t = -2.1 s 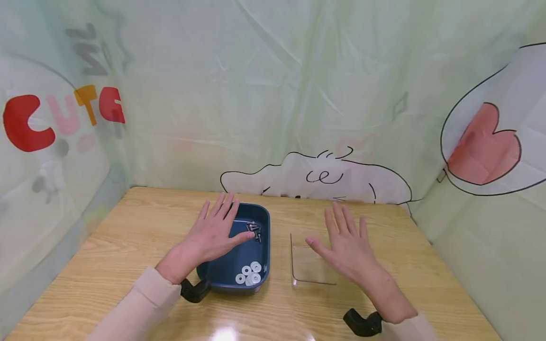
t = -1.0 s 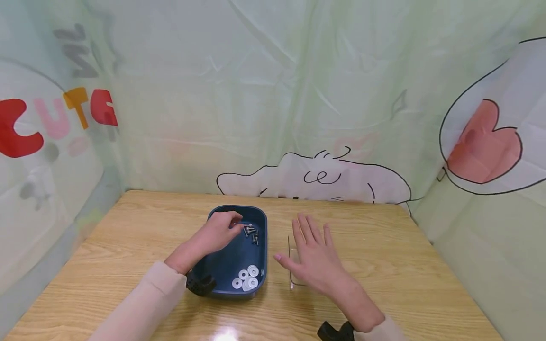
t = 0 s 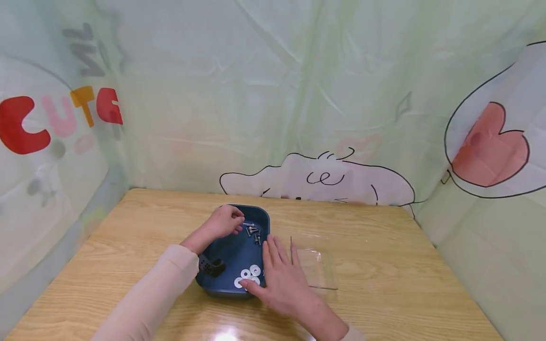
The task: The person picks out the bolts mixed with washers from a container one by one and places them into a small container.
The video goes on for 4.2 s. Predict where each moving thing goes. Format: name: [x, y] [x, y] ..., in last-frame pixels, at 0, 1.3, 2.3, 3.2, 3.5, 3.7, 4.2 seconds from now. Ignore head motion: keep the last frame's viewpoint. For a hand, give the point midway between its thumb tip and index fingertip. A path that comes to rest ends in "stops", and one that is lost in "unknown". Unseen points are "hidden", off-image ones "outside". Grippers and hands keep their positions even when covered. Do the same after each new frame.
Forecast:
small metal bolt: [258, 240] [258, 240] hidden [263, 234] [260, 237] [258, 234] [265, 227]
left hand: [257, 217] [267, 233] [276, 236] [274, 236] [272, 235] [273, 232] [279, 224]

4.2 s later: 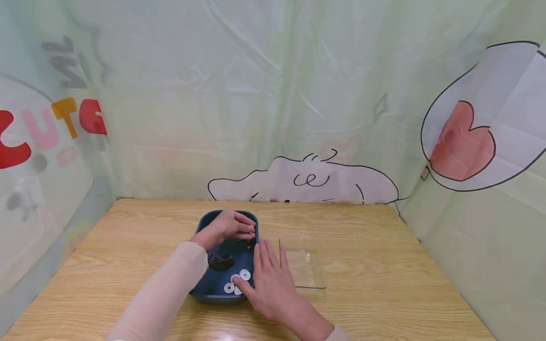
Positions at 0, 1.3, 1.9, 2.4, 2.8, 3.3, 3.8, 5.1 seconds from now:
small metal bolt: [253, 230] [280, 231] [297, 243] [300, 249] [304, 258] [311, 271] stops
left hand: [267, 226] [295, 225] [313, 236] [316, 243] [318, 250] [318, 249] [313, 241] [265, 222]
right hand: [258, 260] [316, 256] unknown

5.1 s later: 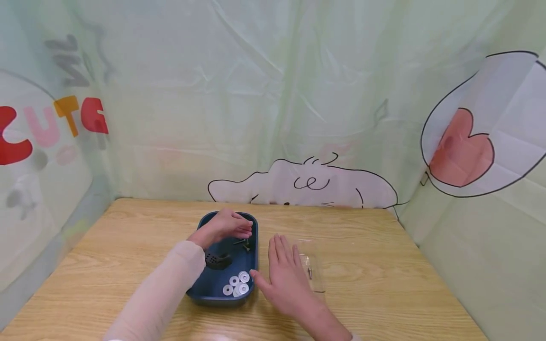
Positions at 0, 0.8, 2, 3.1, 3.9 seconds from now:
left hand: [265, 224] [256, 236] [262, 241] [264, 236] [265, 232]
right hand: [274, 252] [257, 266] unknown

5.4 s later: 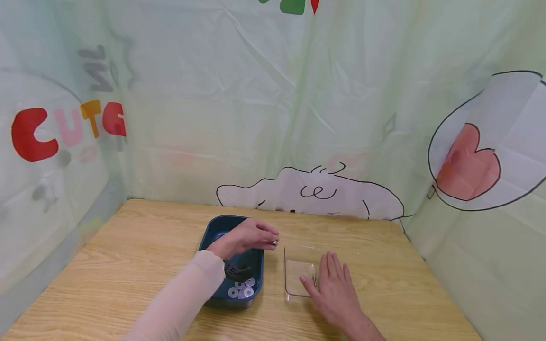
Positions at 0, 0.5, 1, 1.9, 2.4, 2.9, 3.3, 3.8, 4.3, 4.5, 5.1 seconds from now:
small metal bolt: [275, 242] [286, 250] [302, 257] [311, 269] [314, 282] stops
left hand: [291, 235] [302, 243] [317, 252] [324, 262] [314, 247] [299, 239] [287, 231] [273, 229] [266, 231] [265, 233] [265, 237]

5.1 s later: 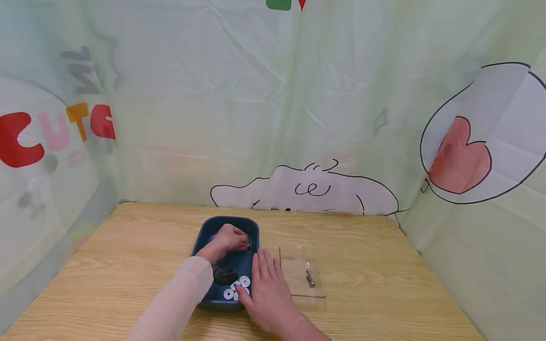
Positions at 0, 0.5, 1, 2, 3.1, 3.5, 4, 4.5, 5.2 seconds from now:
small metal bolt: hidden hidden [255, 245] [257, 250] [261, 240] [270, 242] [285, 246] [297, 251] [299, 257]
left hand: [260, 237] [262, 238] [264, 239] [266, 243] [274, 229] [283, 231] [297, 235] [309, 241] [314, 247]

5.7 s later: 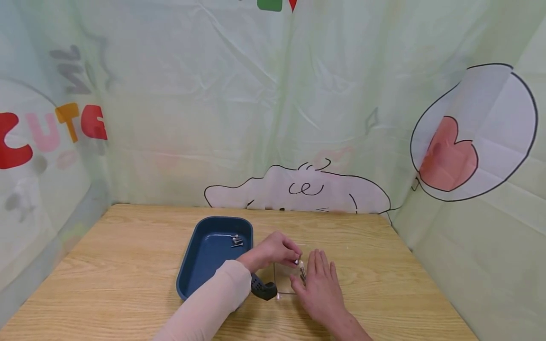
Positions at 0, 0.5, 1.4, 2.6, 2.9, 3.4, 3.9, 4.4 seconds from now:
small metal bolt: [297, 261] [299, 286] stops
left hand: [312, 255] [313, 256] [286, 234] [256, 227] [250, 229] [247, 233] [248, 236] [242, 237]
right hand: [314, 263] [315, 263] [296, 254] [260, 262] unknown

